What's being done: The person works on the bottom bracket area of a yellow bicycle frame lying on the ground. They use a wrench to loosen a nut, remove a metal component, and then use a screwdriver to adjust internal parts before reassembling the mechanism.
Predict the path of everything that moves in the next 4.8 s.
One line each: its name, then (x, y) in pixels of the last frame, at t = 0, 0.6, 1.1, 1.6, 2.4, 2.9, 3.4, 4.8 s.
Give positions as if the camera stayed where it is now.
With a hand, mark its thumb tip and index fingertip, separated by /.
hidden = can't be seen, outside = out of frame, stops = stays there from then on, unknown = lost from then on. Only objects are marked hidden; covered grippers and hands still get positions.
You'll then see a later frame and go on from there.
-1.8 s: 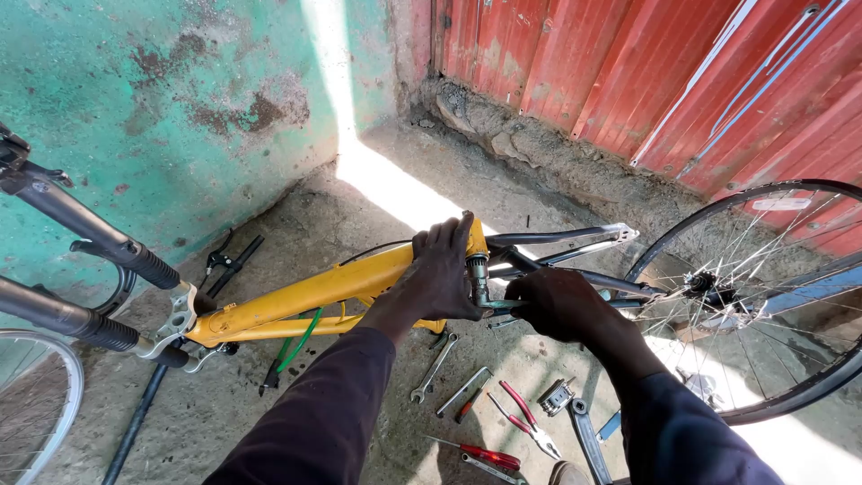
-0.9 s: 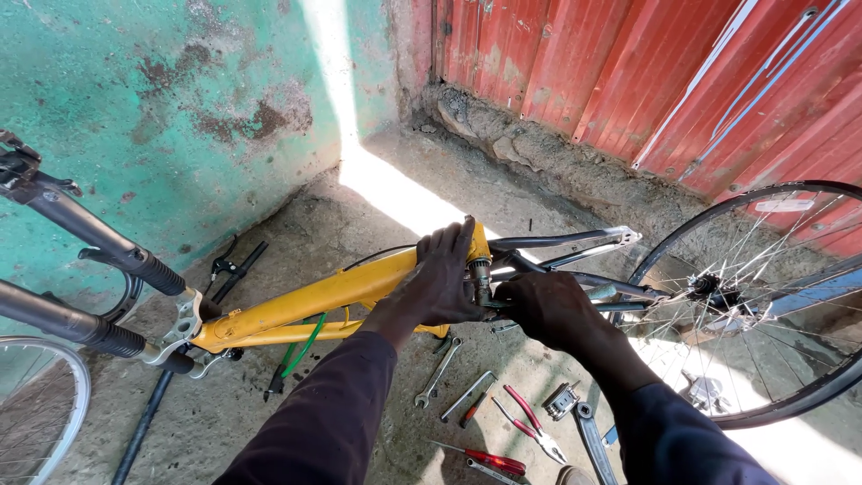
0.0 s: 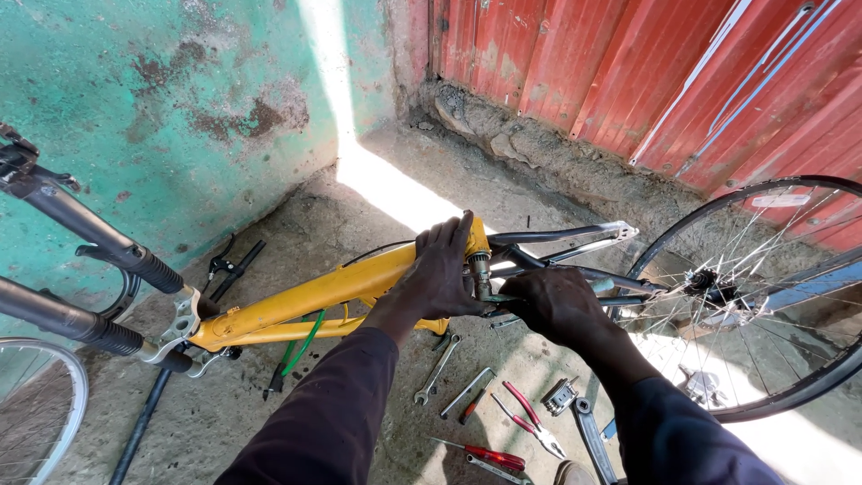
left hand: (489, 298)/(471, 208) (495, 302)/(470, 210) (491, 299)/(470, 210) (491, 301)/(471, 214) (494, 266)/(520, 253) (509, 272)/(517, 261) (456, 315)/(502, 262) (423, 288)/(451, 280)
right hand: (504, 305)/(510, 304) (517, 292)/(520, 286) (517, 295)/(524, 293) (521, 299)/(528, 292) (522, 302)/(528, 286) (539, 295)/(570, 293) (541, 298)/(573, 292) (537, 301)/(567, 299)

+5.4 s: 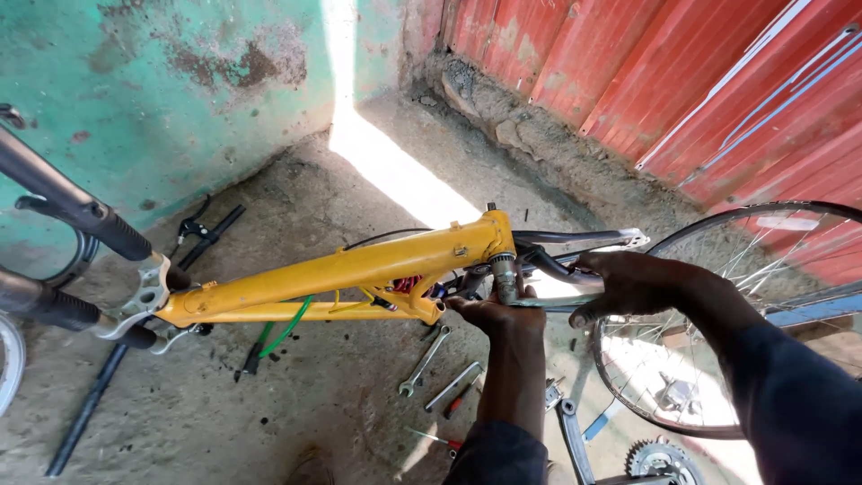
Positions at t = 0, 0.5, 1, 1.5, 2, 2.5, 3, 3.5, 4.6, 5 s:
metal socket wrench: (550, 303) (542, 308) (547, 311) (547, 323) (545, 330) (541, 312) (568, 342) (554, 340) (562, 347) (540, 333)
left hand: (431, 299)/(454, 285) (427, 301)/(451, 285) (431, 308)/(458, 290) (442, 316)/(469, 294) (468, 284)/(485, 289) (464, 285)/(458, 293) (492, 268)/(493, 289) (483, 264)/(490, 280) (464, 221)/(474, 228) (532, 315)/(498, 336)
right hand: (581, 319)/(578, 269) (574, 322)/(559, 276) (576, 318)/(558, 281) (573, 327)/(563, 288) (573, 344)/(583, 346) (580, 320)/(595, 315) (593, 344)/(605, 347) (578, 335)/(593, 342) (585, 348)/(599, 351) (575, 329)/(571, 314)

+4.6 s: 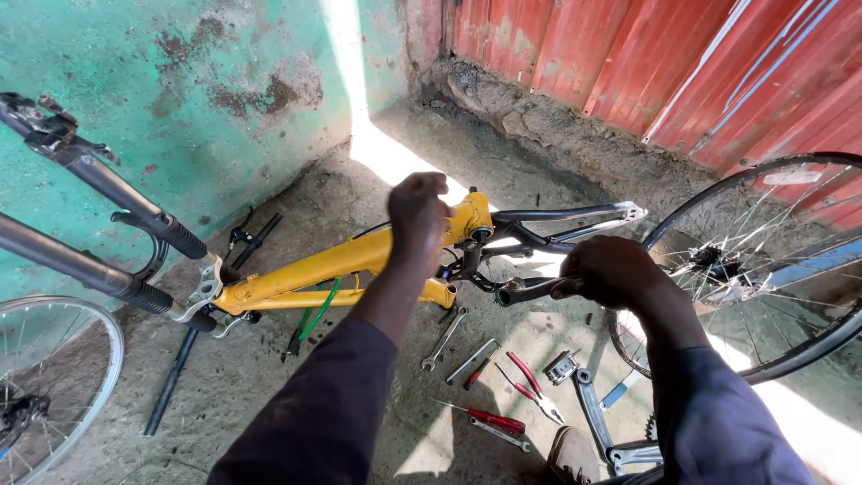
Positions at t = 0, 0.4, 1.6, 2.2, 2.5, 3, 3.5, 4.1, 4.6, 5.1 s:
metal socket wrench: (536, 290) (517, 280) (504, 273) (505, 265) (508, 262) (511, 259) (520, 254) (518, 260) (528, 257) (527, 258)
left hand: (440, 190)/(451, 196) (505, 263)/(486, 289) (484, 244)/(490, 261) (488, 239)/(503, 256) (486, 233)/(476, 259) (495, 271)/(458, 195) (488, 260)/(459, 192) (491, 274)/(459, 191) (484, 270)/(467, 188) (488, 259)/(465, 186)
right hand: (554, 288)/(569, 291) (542, 272)/(542, 261) (527, 273)/(527, 274) (526, 259)/(528, 272) (521, 254)/(526, 263) (509, 258)/(522, 249) (508, 260)/(538, 255) (508, 263)/(542, 260) (552, 223)/(554, 229) (556, 197)/(557, 205)

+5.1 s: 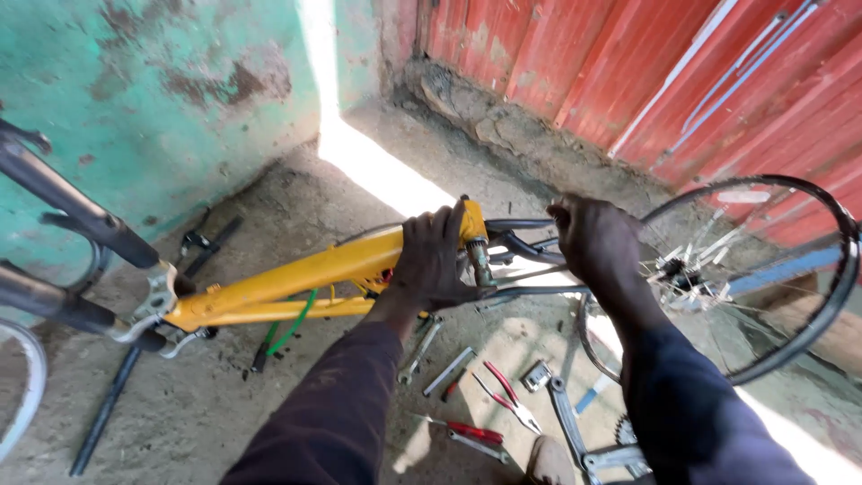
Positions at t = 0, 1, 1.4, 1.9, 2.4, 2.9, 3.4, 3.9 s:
metal socket wrench: (528, 275) (504, 288) (492, 292) (487, 279) (488, 276) (481, 275) (481, 275) (478, 260)
left hand: (485, 274)/(463, 199) (471, 245)/(463, 209) (462, 235)/(464, 208) (459, 236)/(462, 210) (462, 242)/(463, 208) (460, 245)/(457, 209) (458, 243)/(460, 208) (458, 263)/(451, 249)
right hand: (560, 215)/(559, 223) (494, 293)/(508, 301) (482, 282)/(468, 304) (470, 265)/(485, 278) (474, 257)/(465, 285) (473, 256)/(464, 282) (471, 257)/(462, 283) (474, 260)/(464, 275)

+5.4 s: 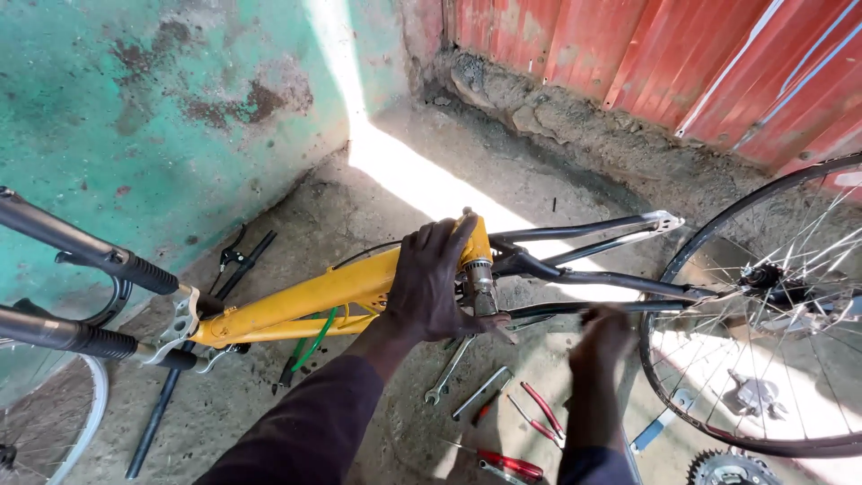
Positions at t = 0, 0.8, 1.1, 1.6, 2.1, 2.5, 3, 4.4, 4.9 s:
right hand: (605, 309)/(589, 312) (553, 300)/(554, 304) (530, 302)/(523, 300) (543, 292)/(525, 296) (552, 294)/(545, 303) (675, 320)/(662, 318) (519, 307)/(507, 309) (613, 318)/(604, 326) (588, 298)/(575, 315)

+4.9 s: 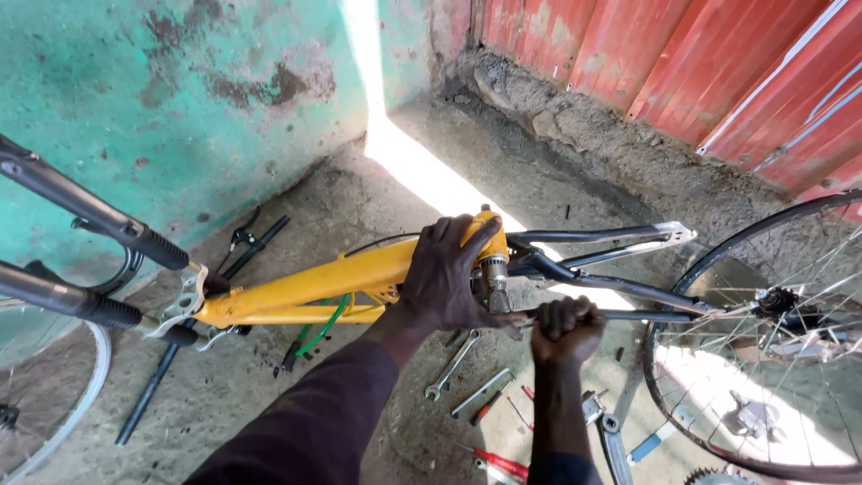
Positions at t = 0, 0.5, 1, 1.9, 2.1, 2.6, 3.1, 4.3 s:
metal socket wrench: (508, 319) (513, 323) (502, 319) (509, 304) (504, 296) (605, 305) (559, 306) (501, 310)
left hand: (525, 321)/(504, 218) (527, 324)/(507, 219) (515, 321)/(507, 213) (455, 266)/(446, 275) (466, 271)/(456, 283) (512, 275)/(519, 299) (515, 274)/(528, 286) (513, 331)/(500, 311)
right hand: (604, 304)/(589, 320) (585, 305)/(571, 317) (551, 303)/(503, 288) (502, 313)/(531, 320) (500, 307)/(526, 302) (514, 312)/(523, 298) (583, 308)/(605, 300) (516, 413)/(520, 403)

